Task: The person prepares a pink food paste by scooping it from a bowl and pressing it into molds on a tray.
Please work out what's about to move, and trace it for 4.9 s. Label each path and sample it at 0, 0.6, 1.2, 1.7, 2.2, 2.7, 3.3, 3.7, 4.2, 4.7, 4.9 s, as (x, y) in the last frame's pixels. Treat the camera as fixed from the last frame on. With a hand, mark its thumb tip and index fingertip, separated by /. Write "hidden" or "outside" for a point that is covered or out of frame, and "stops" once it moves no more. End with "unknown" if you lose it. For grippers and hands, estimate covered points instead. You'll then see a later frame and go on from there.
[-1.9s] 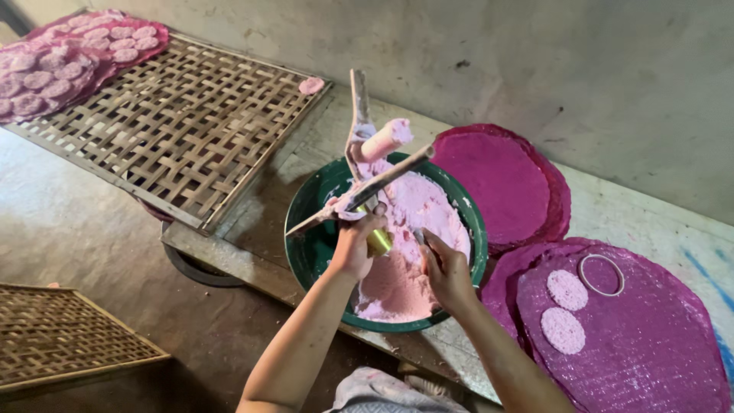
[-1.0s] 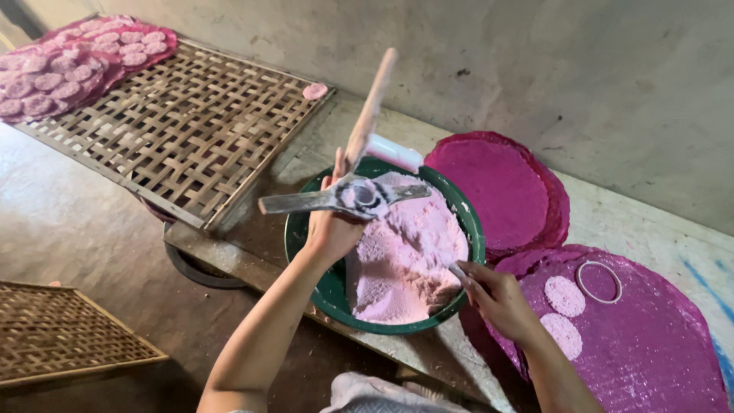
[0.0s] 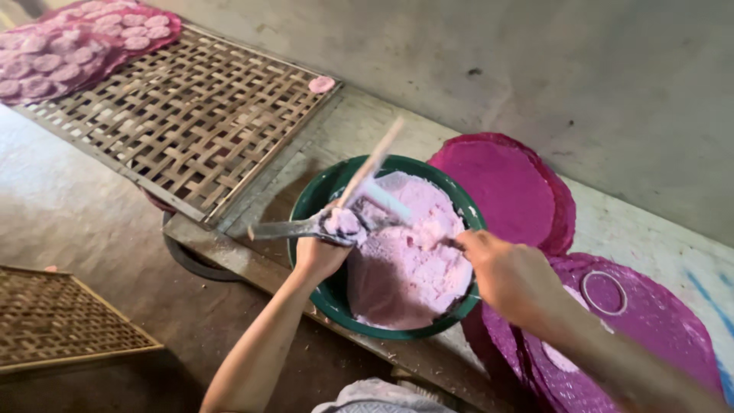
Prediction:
hand dough press with brass barrel: (344, 220) (354, 208) (367, 243) (356, 228) (346, 210) (343, 195) (545, 298) (627, 389) (688, 352) outside outside
wooden-handled spatula: (447, 242) (410, 244) (390, 249) (378, 239) (380, 221) (398, 252) (391, 287) (386, 309) stops
purple mesh tray with dough rounds: (619, 346) (619, 346) (619, 346) (619, 346) (619, 346) (619, 346) (619, 346) (619, 346) (619, 346) (635, 354) (647, 346)
left hand: (360, 235)/(349, 206) (360, 220)/(352, 191) (380, 257)/(377, 229) (368, 245)/(361, 210) (357, 220)/(338, 191) (347, 211)/(332, 171) (493, 331)/(509, 303) (600, 387)/(605, 376) (651, 353)/(674, 322) (507, 287)/(505, 278) (511, 315)/(498, 288)
right hand: (470, 255)/(457, 238) (417, 256)/(413, 238) (406, 264)/(402, 251) (404, 245)/(385, 227) (396, 247)/(384, 226) (416, 270)/(404, 251) (681, 269)/(601, 221) outside outside/(687, 388) outside outside/(718, 379)

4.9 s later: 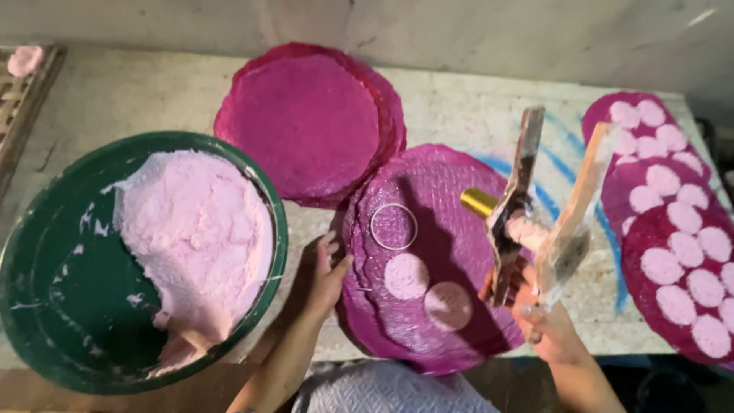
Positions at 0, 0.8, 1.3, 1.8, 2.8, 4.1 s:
hand dough press with brass barrel: (523, 229) (492, 236) (440, 237) (405, 225) (419, 211) (524, 205)
white ring mold: (393, 227) (396, 236) (384, 237) (384, 237) (384, 237) (417, 197)
purple mesh tray with dough rounds: (436, 258) (453, 259) stops
left hand: (350, 258)/(333, 235) (402, 263)/(391, 189) (347, 177)/(368, 164) (312, 166)/(326, 160) (340, 147)/(351, 153) (417, 227)/(411, 162)
right hand: (522, 310)/(495, 262) (499, 310)/(471, 283) (499, 246)/(481, 287) (445, 225)/(449, 272) (459, 216)/(464, 254) (581, 250)/(517, 239)

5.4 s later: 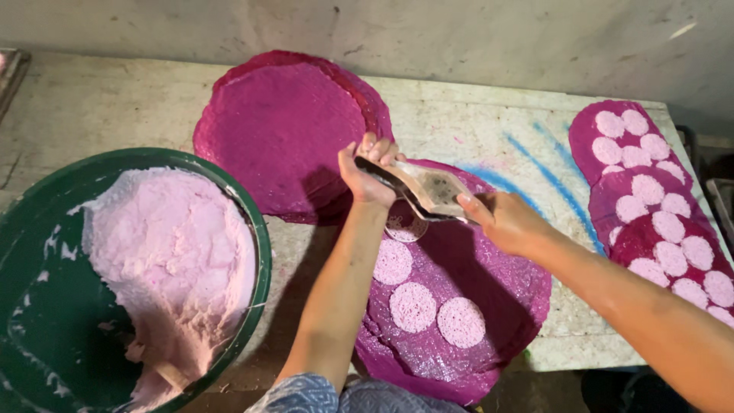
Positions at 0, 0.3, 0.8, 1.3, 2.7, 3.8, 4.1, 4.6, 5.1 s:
hand dough press with brass barrel: (430, 193) (413, 192) (418, 185) (424, 187) (429, 370) outside outside stops
wooden-handled spatula: (170, 374) (170, 374) (170, 374) (170, 374) (170, 374) (170, 374) (195, 356) (228, 333) (249, 357)
left hand: (352, 142)/(365, 150) (336, 136)/(351, 147) (346, 132)/(359, 143) (343, 140)/(365, 143) (382, 295)/(392, 229) (24, 351)/(17, 314) (11, 343)/outside (9, 346)/outside (11, 345)/outside
right hand: (459, 197)/(469, 217) (444, 202)/(446, 218) (457, 191)/(468, 219) (460, 200)/(454, 223) (493, 398)/(476, 316) (172, 336)/(155, 318) (195, 335)/(203, 324) (233, 348)/(206, 351) (258, 385)/(240, 370)

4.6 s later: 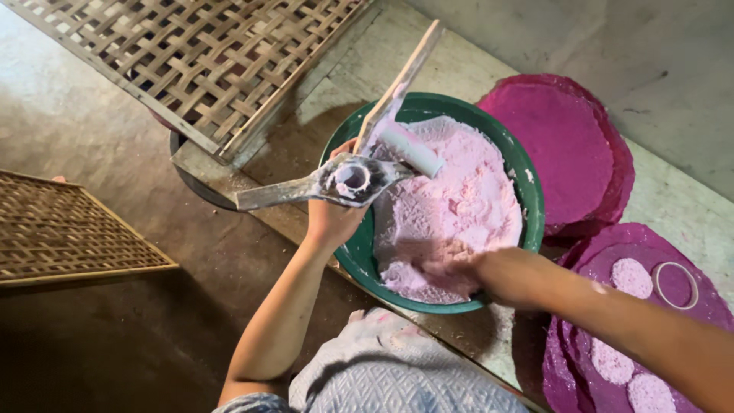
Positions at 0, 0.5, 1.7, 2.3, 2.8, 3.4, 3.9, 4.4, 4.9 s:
hand dough press with brass barrel: (353, 176) (353, 175) (407, 203) (410, 201) (392, 168) (376, 129) (547, 270) outside (730, 391)
wooden-handled spatula: (459, 267) (449, 296) (451, 219) (432, 211) (425, 202) (418, 223) (387, 247) stops
left hand: (384, 182)/(364, 144) (385, 182)/(364, 146) (411, 218)/(415, 185) (421, 221)/(430, 194) (398, 172)/(388, 135) (376, 154)/(345, 95) (493, 310)/(508, 296) outside/(644, 399) (680, 326)/(693, 295)
right hand: (483, 280)/(448, 269) (486, 322)/(463, 301) (516, 248)/(496, 225) (473, 245)/(467, 230) (442, 234)/(435, 201) (444, 250)/(440, 223) (718, 269)/(679, 176) outside outside

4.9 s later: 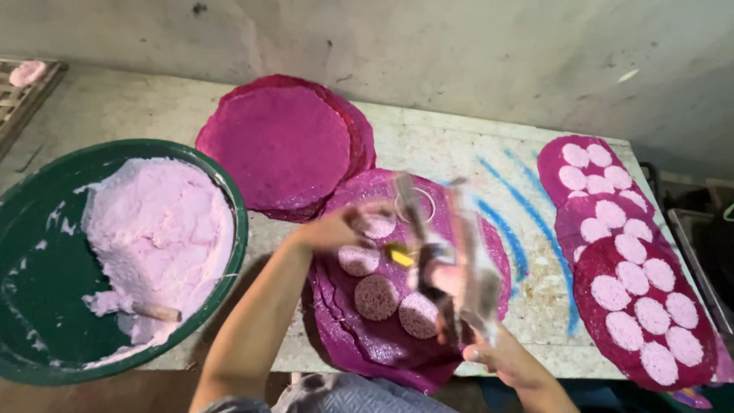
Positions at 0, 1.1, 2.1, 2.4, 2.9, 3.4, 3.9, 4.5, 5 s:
hand dough press with brass barrel: (445, 275) (456, 252) (359, 217) (376, 222) (359, 211) (370, 210) (382, 205) (491, 237) (509, 257)
white ring mold: (415, 206) (415, 206) (415, 206) (415, 206) (415, 206) (415, 206) (415, 206) (381, 250) (410, 257)
purple mesh tray with dough rounds: (411, 281) (408, 261) (403, 256) stops
left hand: (380, 249)/(389, 218) (329, 285)/(310, 265) (265, 179)/(286, 170) (291, 184)/(308, 178) (281, 158)/(293, 158) (290, 157)/(310, 158) (314, 172)/(333, 168) (374, 276)/(371, 224) (423, 254)/(418, 203)
right hand: (469, 354)/(449, 310) (440, 317)/(448, 284) (396, 216)/(409, 267) (405, 220)/(426, 270) (392, 222)/(400, 258) (407, 218)/(418, 258) (423, 224)/(412, 251) (535, 275)/(488, 245) (552, 295)/(500, 286)

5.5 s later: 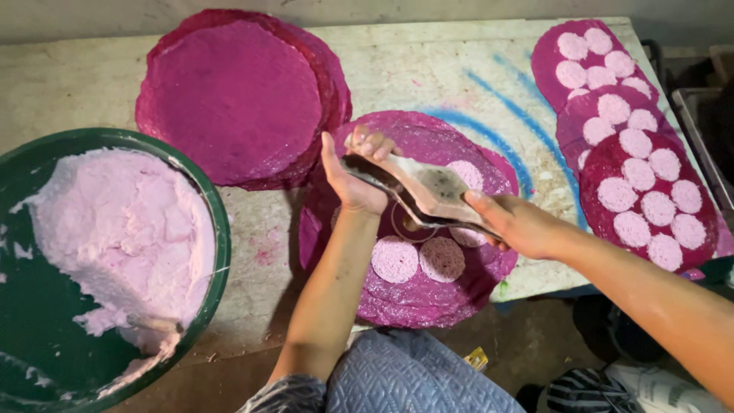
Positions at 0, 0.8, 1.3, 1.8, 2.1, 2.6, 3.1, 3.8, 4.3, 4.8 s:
hand dough press with brass barrel: (431, 193) (420, 184) (428, 184) (436, 184) (451, 176) (508, 197) (525, 214) (411, 222) outside outside
white ring mold: (415, 220) (415, 220) (415, 220) (415, 220) (410, 224) (414, 223) (393, 195) (380, 190) (373, 187) (373, 187)
left hand: (322, 136)/(356, 146) (328, 127)/(353, 141) (342, 130)/(365, 141) (356, 132)/(398, 149) (377, 185)/(375, 182) (420, 254)/(398, 178) (410, 226)/(369, 157) (391, 265)/(392, 209) outside/(263, 374) outside
right hand: (472, 197)/(488, 241) (457, 193)/(465, 217) (469, 188)/(484, 221) (476, 191)/(483, 222) (489, 190)/(487, 218) (543, 237)/(502, 240) (560, 253)/(514, 254) (453, 279)/(453, 254) outside/(312, 369) (92, 271)/(72, 262)

